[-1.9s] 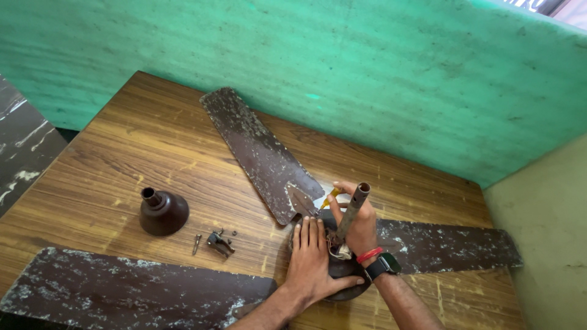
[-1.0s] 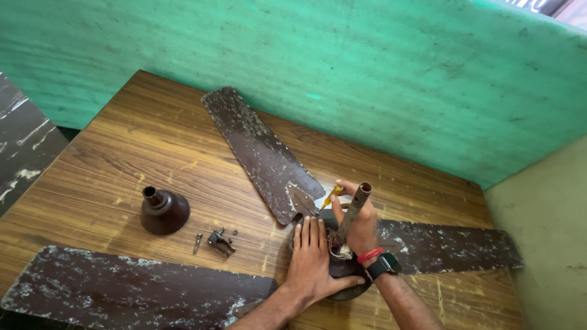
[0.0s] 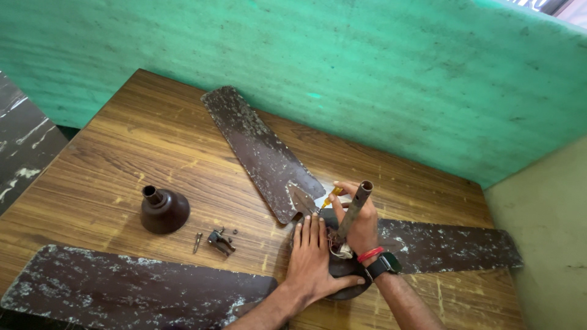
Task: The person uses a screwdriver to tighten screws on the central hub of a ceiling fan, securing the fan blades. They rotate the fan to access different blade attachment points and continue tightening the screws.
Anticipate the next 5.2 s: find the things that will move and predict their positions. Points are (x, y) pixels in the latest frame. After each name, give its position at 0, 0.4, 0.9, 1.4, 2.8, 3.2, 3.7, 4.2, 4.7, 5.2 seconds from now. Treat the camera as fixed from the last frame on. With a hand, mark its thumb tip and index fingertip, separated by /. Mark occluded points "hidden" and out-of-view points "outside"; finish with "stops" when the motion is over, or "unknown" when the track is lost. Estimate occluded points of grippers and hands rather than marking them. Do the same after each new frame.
yellow screwdriver: (331, 197) (331, 197) (331, 196) (330, 197) (331, 196) (332, 196) (332, 196) (330, 196) (334, 196) (343, 186)
right hand: (331, 196)/(338, 182) (333, 196)/(338, 181) (334, 197)/(339, 180) (333, 197)/(341, 180) (331, 197)/(338, 180) (336, 196)/(339, 179) (338, 197)/(340, 180) (335, 197)/(337, 182) (342, 195)/(341, 181) (335, 200)/(325, 193)

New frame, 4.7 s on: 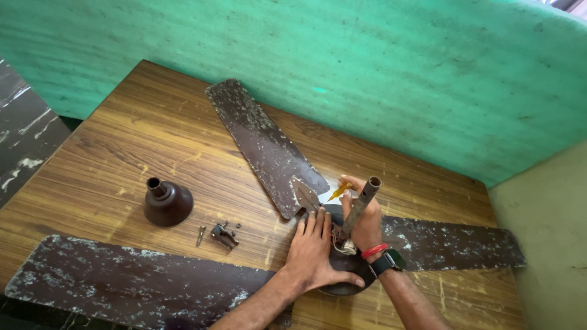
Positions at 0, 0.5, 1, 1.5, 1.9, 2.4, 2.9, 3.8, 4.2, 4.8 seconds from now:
yellow screwdriver: (338, 192) (347, 182) (327, 189) (328, 192) (373, 202) (433, 278) (434, 298) (438, 296) (434, 295) (429, 278)
worn brown fan blade: (266, 149) (266, 149) (266, 149) (266, 149) (266, 149) (266, 149) (266, 149) (263, 149) (238, 150) (220, 147)
small metal screw: (322, 205) (322, 205) (322, 205) (323, 205) (364, 239) (418, 283) (420, 304) hidden hidden hidden
left hand: (360, 290)/(321, 213) (358, 288)/(321, 215) (360, 288)/(323, 212) (361, 287)/(322, 211) (361, 285)/(321, 212) (353, 276)/(323, 211) (336, 229)/(324, 212) (284, 206)/(282, 207) (280, 204)/(277, 200) (282, 205)/(273, 195)
right hand: (346, 192)/(345, 178) (338, 197)/(329, 189) (330, 205)/(317, 195) (328, 206)/(323, 199) (354, 195)/(359, 189) (418, 282)/(415, 272) (423, 305)/(418, 295) (426, 299)/(421, 291) (423, 298)/(421, 290) (414, 278)/(412, 268)

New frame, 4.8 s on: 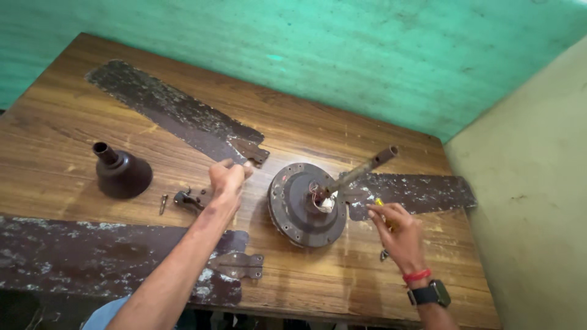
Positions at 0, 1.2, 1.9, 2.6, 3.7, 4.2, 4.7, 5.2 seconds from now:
yellow screwdriver: (384, 214) (318, 317) (353, 263) (354, 275) (359, 285) stops
fan motor with downrod: (309, 204) (310, 205) (306, 205) (335, 233) (317, 213) (312, 204) (312, 201) (310, 198)
worn brown fan blade: (177, 114) (195, 146) stops
left hand: (248, 168)/(239, 160) (297, 224)/(290, 188) (294, 224)/(287, 191) (353, 202)/(378, 160) (358, 151)/(328, 134) (334, 135)/(335, 116) (338, 139)/(332, 121) (343, 132)/(328, 110)
right hand: (372, 215)/(370, 208) (304, 316)/(298, 303) (350, 264)/(345, 249) (349, 277)/(345, 261) (354, 292)/(355, 269) stops

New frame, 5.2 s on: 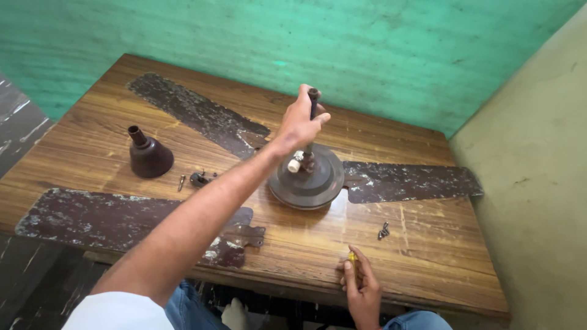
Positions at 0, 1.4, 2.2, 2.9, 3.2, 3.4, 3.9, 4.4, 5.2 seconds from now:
fan motor with downrod: (305, 175) (309, 170) (299, 166) (290, 168) (286, 170) (284, 170) (278, 170) stops
left hand: (329, 114)/(316, 96) (336, 124)/(326, 109) (334, 123)/(329, 113) (330, 133)/(318, 125) (330, 132)/(315, 124) (331, 129)/(314, 119) (315, 120)/(297, 115) (301, 134)/(295, 127) (305, 119)/(296, 107)

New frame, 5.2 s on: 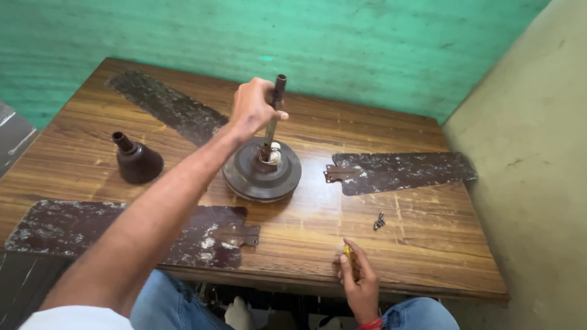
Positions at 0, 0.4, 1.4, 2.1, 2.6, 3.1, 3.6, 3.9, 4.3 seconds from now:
fan motor with downrod: (262, 168) (268, 170) (276, 170) (278, 169) (282, 169) (277, 166) (278, 163) stops
left hand: (288, 115)/(279, 103) (294, 107)/(278, 93) (288, 113)/(278, 93) (295, 110)/(287, 83) (311, 125)/(283, 106) (277, 112)/(279, 97) (292, 114)/(288, 108) stops

